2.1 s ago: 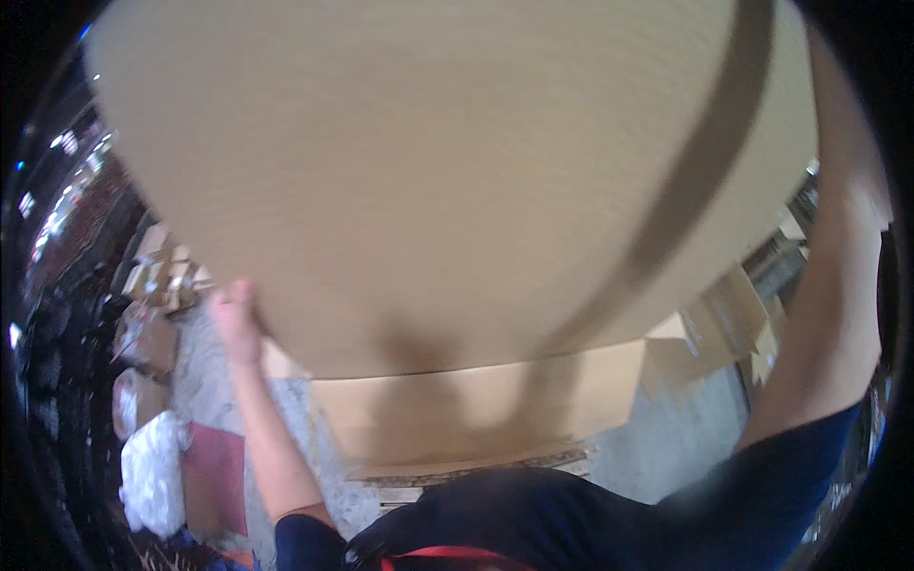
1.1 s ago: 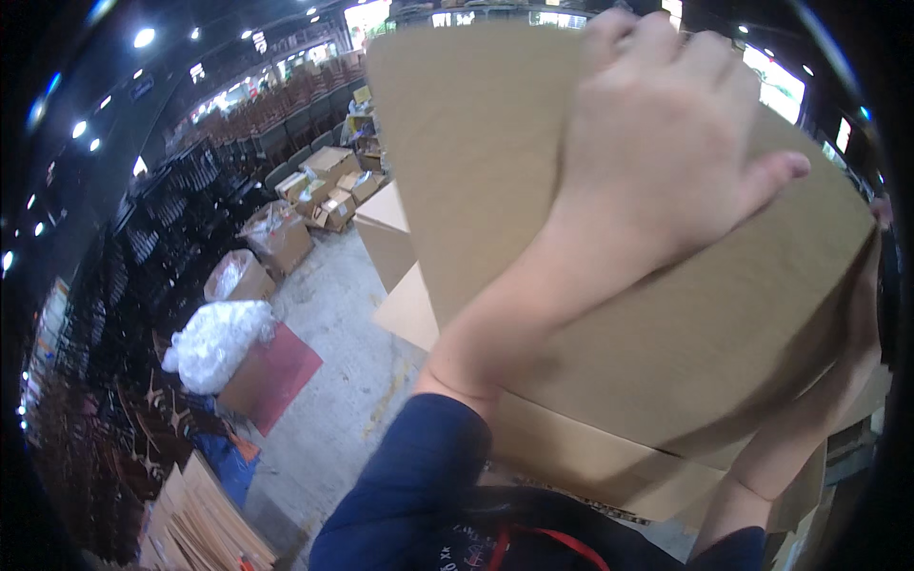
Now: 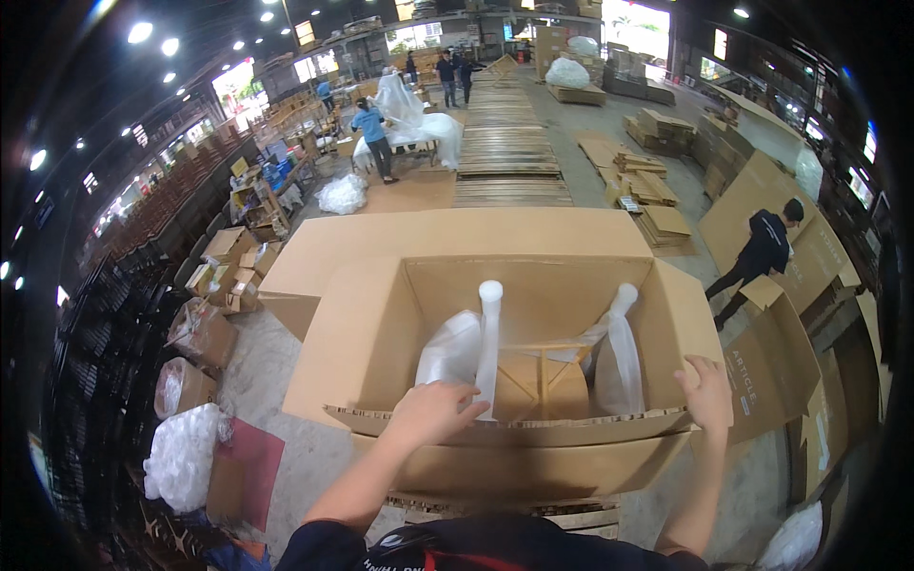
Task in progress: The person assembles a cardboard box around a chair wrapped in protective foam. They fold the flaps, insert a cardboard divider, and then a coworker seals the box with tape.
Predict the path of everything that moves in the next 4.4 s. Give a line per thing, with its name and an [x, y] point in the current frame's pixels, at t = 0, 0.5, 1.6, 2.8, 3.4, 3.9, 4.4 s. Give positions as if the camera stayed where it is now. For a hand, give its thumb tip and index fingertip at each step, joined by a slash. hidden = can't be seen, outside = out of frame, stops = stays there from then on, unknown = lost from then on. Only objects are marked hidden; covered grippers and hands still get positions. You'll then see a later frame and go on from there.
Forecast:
large honeycomb cardboard sheet: [521, 428] [584, 469] [597, 533] stops
honeycomb cardboard panel: hidden hidden [582, 559] hidden hidden [814, 337] [812, 351]
left hand: [484, 406]/[475, 399] [492, 438]/[475, 437] outside/[575, 542] [673, 434]/[674, 418] [668, 469]/[669, 460] [664, 469]/[663, 462] [675, 471]/[668, 471]
right hand: [676, 378]/[687, 361] [658, 416]/[667, 402] [581, 550]/[598, 533] unknown

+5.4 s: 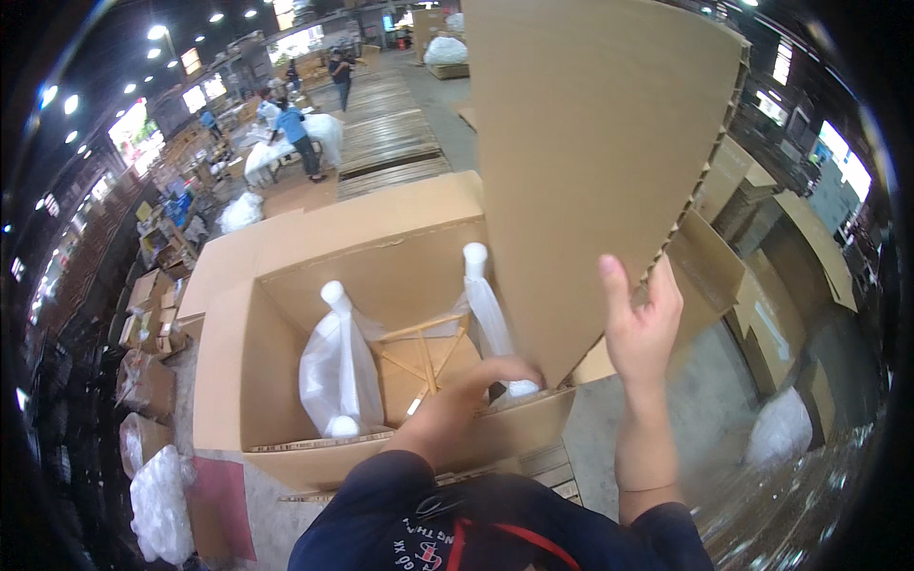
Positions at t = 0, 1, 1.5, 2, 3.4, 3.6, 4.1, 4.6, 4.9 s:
honeycomb cardboard panel: [593, 178] [539, 314] [535, 298] [523, 341] stops
honeycomb cardboard panel: hidden hidden hidden hidden [72, 464] [83, 452] [103, 382] [109, 397] [115, 412]
left hand: [549, 393]/[551, 393] [552, 389]/[552, 395] [555, 390]/[551, 392] [408, 538]/[422, 518] [74, 492]/[64, 481] [72, 477]/[64, 462] [141, 443]/[136, 437] [173, 470]/[165, 466] [187, 488]/[176, 486]
right hand: [610, 273]/[625, 252] [566, 376]/[582, 353] [553, 361]/[563, 327] [530, 476]/[518, 462] [274, 552]/[235, 529] [369, 524]/[348, 520] [366, 535]/[353, 528] [283, 406]/[284, 398] [309, 471]/[307, 466]

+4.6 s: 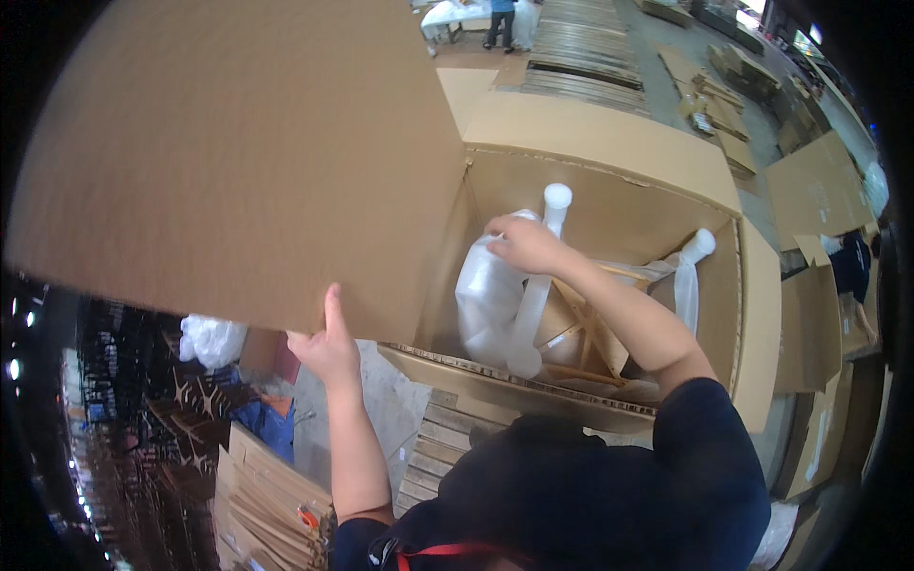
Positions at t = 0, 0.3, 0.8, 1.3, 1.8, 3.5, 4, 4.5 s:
honeycomb cardboard panel: [264, 171] [265, 193] [255, 193] [213, 248] [283, 218] [327, 212] [319, 220] [306, 256]
left hand: [328, 284]/[315, 277] [339, 312]/[324, 306] [347, 297]/[325, 289] [339, 324]/[328, 321] [367, 303]/[355, 297] [345, 312]/[325, 306] [270, 322]/[210, 315] [212, 216]/[213, 223]
right hand: [490, 250]/[489, 241] [450, 326]/[447, 319] [450, 347]/[446, 337] [404, 189]/[414, 192] outside/[438, 2] unknown

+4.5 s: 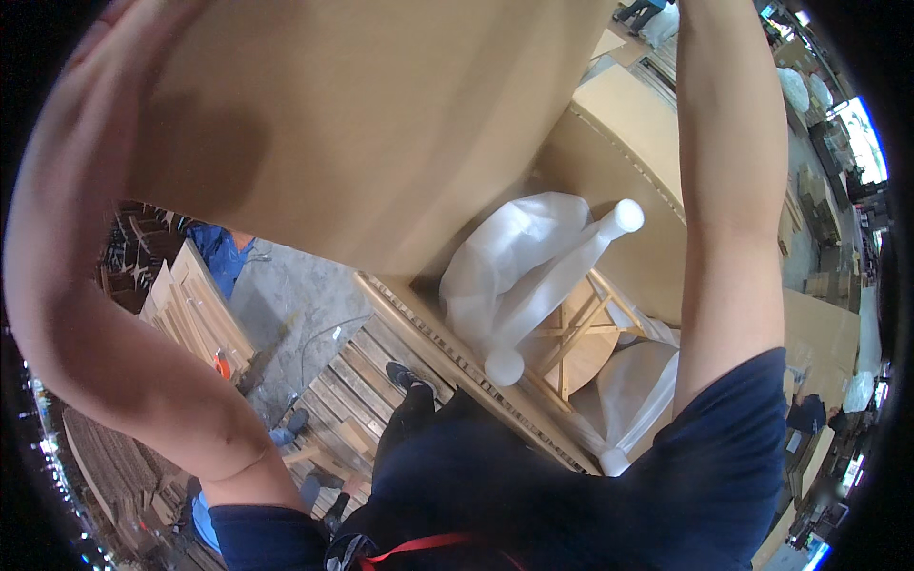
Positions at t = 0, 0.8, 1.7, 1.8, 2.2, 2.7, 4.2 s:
honeycomb cardboard panel: [364, 128] [464, 192] [475, 189] [470, 192] [454, 209] [443, 215] [401, 292]
long folded cardboard spacer: hidden hidden [174, 473] [174, 473] [174, 473] [174, 473] outside
long folded cardboard spacer: hidden hidden hidden hidden hidden [98, 330] [407, 509]
left hand: [248, 7]/[246, 24] [415, 231]/[403, 206] [442, 208]/[427, 173] [443, 201]/[427, 172] [410, 210]/[401, 186] [410, 219]/[405, 193] [365, 483]/[336, 437]
right hand: outside [473, 125]/[478, 107] [492, 97]/[499, 101] [496, 95]/[503, 100] [453, 105]/[470, 111] [460, 108]/[472, 113] [424, 401]/[409, 369]

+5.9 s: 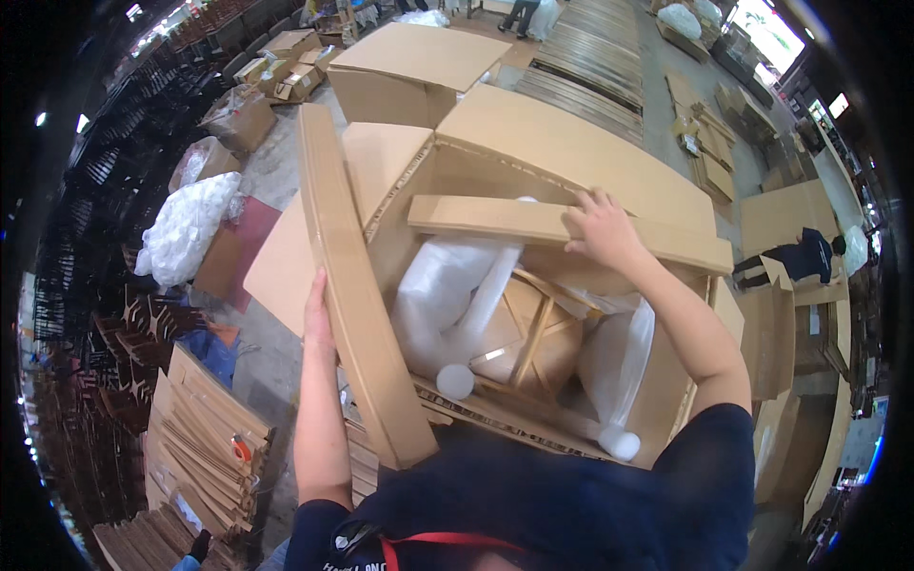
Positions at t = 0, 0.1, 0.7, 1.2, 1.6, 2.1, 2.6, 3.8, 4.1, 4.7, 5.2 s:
long folded cardboard spacer: [571, 228] [577, 235] [642, 185] [587, 221] [590, 242] [593, 249] [563, 240] [564, 272] stops
long folded cardboard spacer: [350, 285] [356, 285] [351, 284] [353, 291] [321, 304] [308, 285] [339, 295] outside outside [255, 193] [542, 525]
left hand: [322, 267]/[346, 259] [325, 265]/[350, 257] [318, 261]/[349, 254] [315, 265]/[347, 258] [296, 264]/[338, 250] [303, 260]/[346, 244] [305, 278]/[335, 266] [380, 502]/[361, 516] [406, 461]/[409, 489] [172, 375]/[282, 318] [475, 472]/[496, 423]
right hand: [589, 248]/[578, 203] [581, 248]/[566, 204] [599, 197]/[568, 173] [552, 233]/[546, 197] [556, 233]/[563, 214] [635, 263]/[645, 261] [616, 292]/[628, 276] outside outside [528, 504]/[553, 495] outside/[710, 542]

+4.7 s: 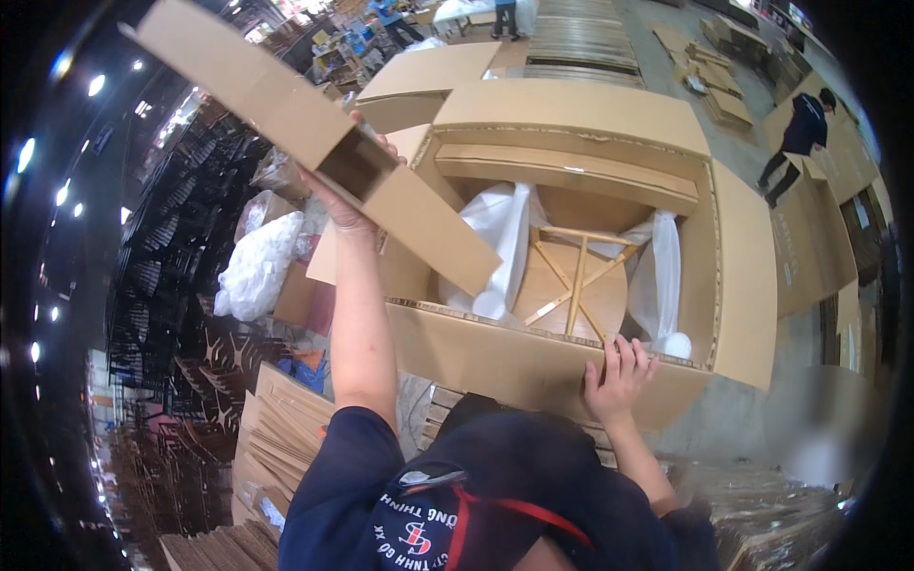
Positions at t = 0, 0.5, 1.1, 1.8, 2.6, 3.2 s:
long folded cardboard spacer: [328, 143] [595, 307] [554, 319] [573, 328] [583, 335] [573, 345]
left hand: [292, 167]/[358, 116] [526, 321]/[534, 275] [482, 326]/[520, 308] [496, 333]/[522, 321] [488, 338]/[516, 318] [503, 340]/[524, 325]
right hand: [590, 364]/[609, 340] [798, 387]/[793, 347] [783, 349]/[776, 342] [742, 347]/[745, 360] [707, 333]/[717, 338] [641, 357]/[665, 367]

